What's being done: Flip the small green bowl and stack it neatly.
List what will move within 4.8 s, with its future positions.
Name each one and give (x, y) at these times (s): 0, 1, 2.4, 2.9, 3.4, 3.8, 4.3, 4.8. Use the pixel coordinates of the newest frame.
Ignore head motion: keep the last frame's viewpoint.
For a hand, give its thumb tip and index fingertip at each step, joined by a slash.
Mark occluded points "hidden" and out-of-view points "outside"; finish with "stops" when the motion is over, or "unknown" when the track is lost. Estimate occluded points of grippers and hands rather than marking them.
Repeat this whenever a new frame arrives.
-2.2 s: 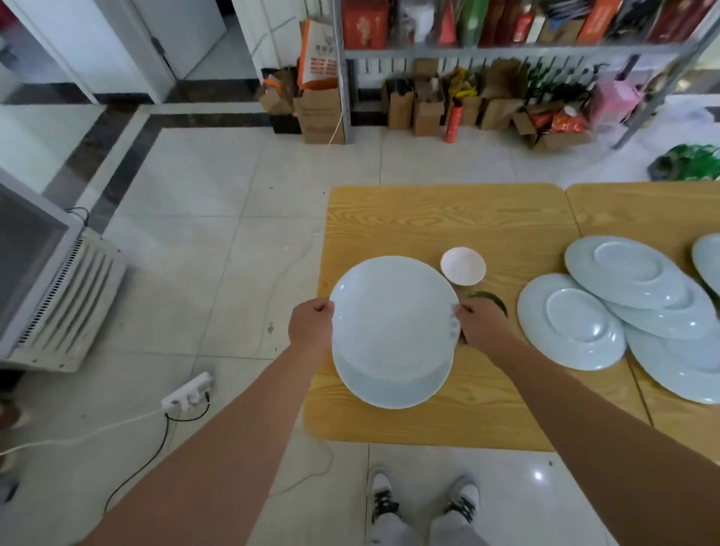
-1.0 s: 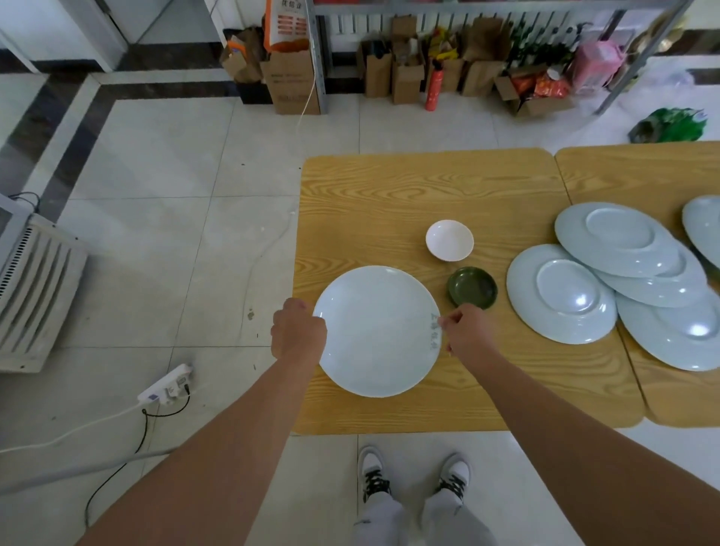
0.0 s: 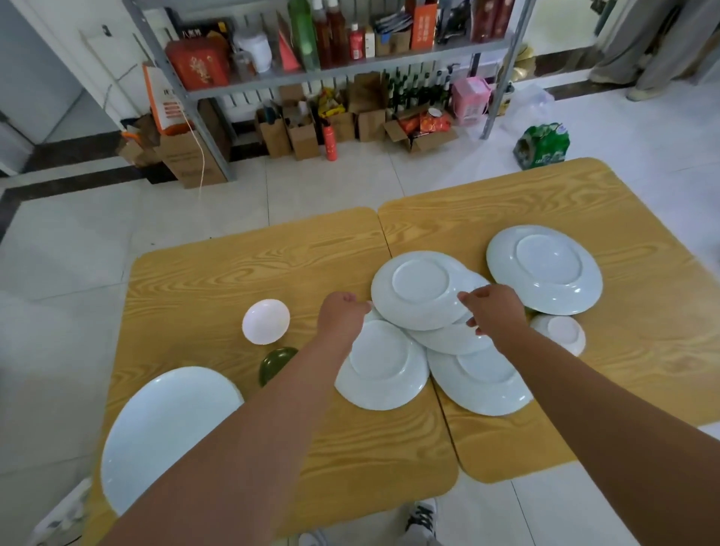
medium white plate: (423, 289) (428, 289) (172, 282) (166, 306) (174, 312) (183, 315) stops
left hand: (370, 302)/(359, 299) (415, 289)/(383, 296) (120, 308)/(124, 297) (118, 333)/(119, 320) (135, 344)/(139, 321) (129, 326)/(132, 307) (304, 293)/(305, 285) (408, 303)/(405, 297)
right hand: (460, 293)/(467, 302) (453, 275)/(471, 266) (225, 269)/(212, 254) (224, 302)/(214, 294) (223, 299)/(217, 294) (230, 292)/(236, 286) (366, 292)/(371, 280) (499, 303)/(500, 296)

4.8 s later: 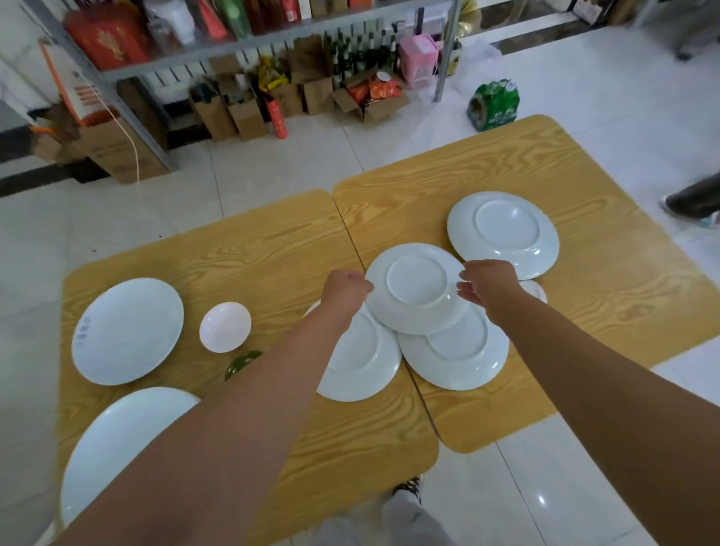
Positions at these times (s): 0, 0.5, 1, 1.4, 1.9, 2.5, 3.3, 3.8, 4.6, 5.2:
medium white plate: (416, 287) (416, 289) (416, 289) (387, 247) (291, 242) (144, 269) (130, 330) (140, 328) (127, 329) (127, 329)
left hand: (371, 290)/(367, 284) (379, 282)/(372, 282) (381, 276)/(374, 287) (320, 224)/(332, 240) (225, 276)/(212, 245) (64, 312)/(64, 305) (65, 374)/(63, 367) (80, 365)/(70, 363) (157, 290)/(154, 281) (354, 266)/(344, 262)
right hand: (463, 279)/(463, 272) (463, 274)/(469, 272) (449, 271)/(459, 276) (443, 205)/(438, 232) (346, 241)/(341, 184) (192, 257)/(192, 250) (172, 308)/(172, 315) (190, 311)/(185, 313) (216, 264)/(222, 259) (399, 254)/(403, 250)

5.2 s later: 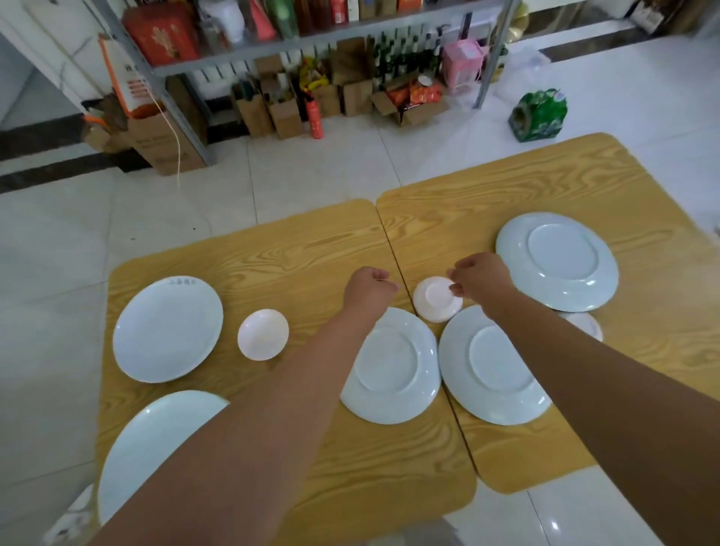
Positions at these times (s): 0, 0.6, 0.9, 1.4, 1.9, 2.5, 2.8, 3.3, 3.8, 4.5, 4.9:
small pale pink bowl: (436, 298) (438, 299) (438, 297) (417, 286) (304, 295) (257, 329) (260, 335) stops
left hand: (399, 285)/(388, 279) (428, 293)/(412, 298) (424, 296)/(419, 297) (397, 305)/(404, 303) (267, 300)/(275, 302) (216, 341)/(224, 334) (221, 341)/(230, 337) (233, 340)/(232, 346) (224, 340)/(228, 340) (417, 329)/(422, 335) (473, 325)/(448, 313)
right hand: (448, 276)/(452, 272) (454, 280)/(466, 282) (457, 275)/(464, 284) (441, 289)/(443, 292) (329, 287)/(324, 294) (281, 319)/(278, 321) (283, 326)/(284, 324) (292, 322)/(290, 327) (296, 318)/(294, 326) (490, 320)/(491, 325) (556, 354)/(561, 364)

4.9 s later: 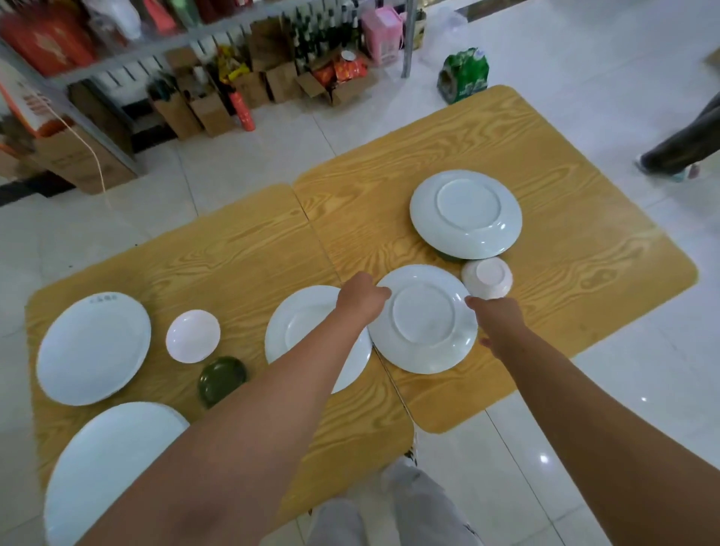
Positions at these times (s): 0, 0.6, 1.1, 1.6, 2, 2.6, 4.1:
medium white plate: (423, 319) (419, 318) (365, 244) (232, 290) (120, 324) (80, 347) (92, 346)
left hand: (388, 287)/(370, 280) (397, 291)/(374, 293) (297, 226)/(309, 250) (204, 330)/(198, 311) (74, 365)/(72, 346) (24, 397)/(25, 392) (204, 328)/(199, 316)
right hand: (466, 299)/(476, 308) (462, 296)/(474, 310) (405, 231)/(419, 248) (298, 299)/(298, 276) (193, 324)/(180, 327) (137, 338)/(131, 342) (252, 313)/(253, 309)

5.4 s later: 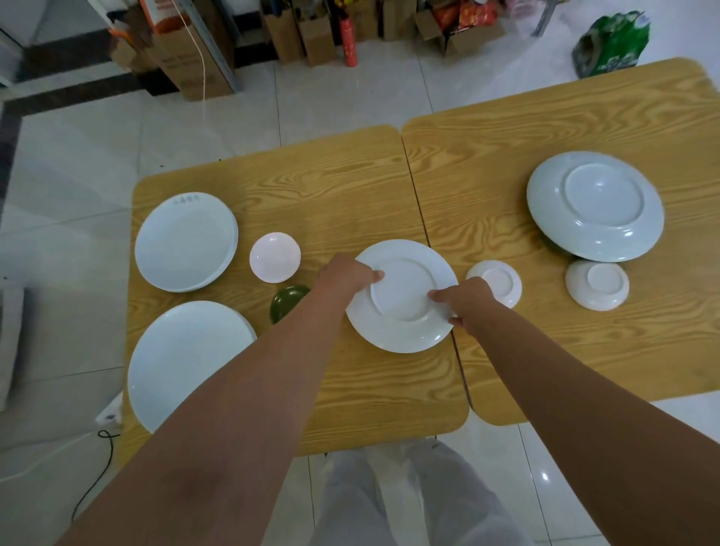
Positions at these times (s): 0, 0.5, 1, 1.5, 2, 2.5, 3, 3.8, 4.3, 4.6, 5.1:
medium white plate: (402, 295) (350, 216) (292, 222) (221, 224) (157, 236) (184, 242) (191, 240) (182, 238) stops
left hand: (386, 269)/(349, 268) (303, 192)/(283, 199) (242, 247)/(244, 237) (178, 258)/(172, 238) (108, 268)/(107, 259) (138, 271)/(137, 266) (144, 269)/(137, 265) (241, 213)/(245, 209) (500, 206)/(503, 204) (558, 205)/(546, 214) (564, 205)/(542, 217)
right hand: (427, 292)/(449, 293) (403, 218)/(413, 216) (361, 265)/(356, 257) (284, 231)/(301, 215) (214, 249)/(209, 251) (229, 249)/(217, 253) (233, 252)/(225, 258) (299, 198)/(302, 191) (588, 213)/(584, 203) (668, 208)/(670, 214) (658, 202)/(669, 223)

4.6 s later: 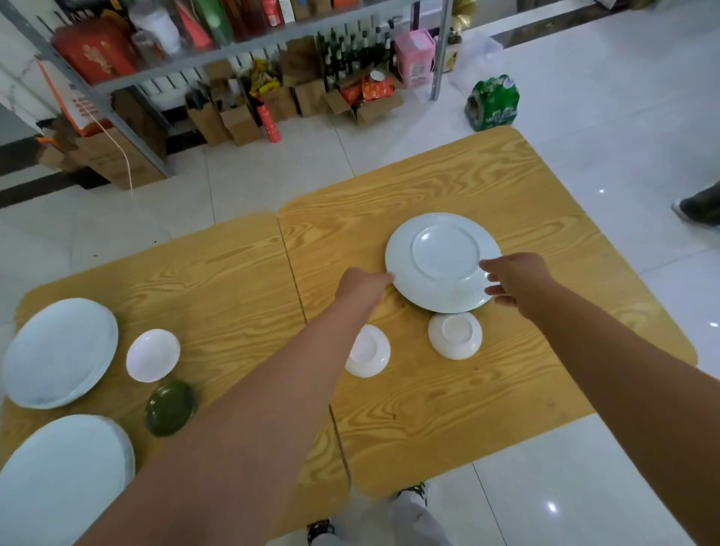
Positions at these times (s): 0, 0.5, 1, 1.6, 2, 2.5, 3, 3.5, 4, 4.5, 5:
large white plate: (443, 261) (444, 261) (430, 245) (209, 312) (63, 375) outside (45, 508) (41, 506) (38, 507) (34, 514) (34, 514)
left hand: (392, 274)/(381, 284) (410, 268)/(398, 280) (389, 260)/(379, 261) (120, 317)/(143, 321) outside outside outside outside outside (73, 424)/(75, 403) (291, 366)/(290, 359)
right hand: (481, 265)/(488, 267) (488, 254)/(501, 271) (471, 239)/(483, 246) (262, 262)/(262, 287) (105, 370)/(138, 326) (72, 439)/(73, 441) (118, 476)/(114, 482) (124, 474)/(124, 477) (124, 470)/(123, 474) (173, 409)/(178, 410) (352, 348)/(367, 359)

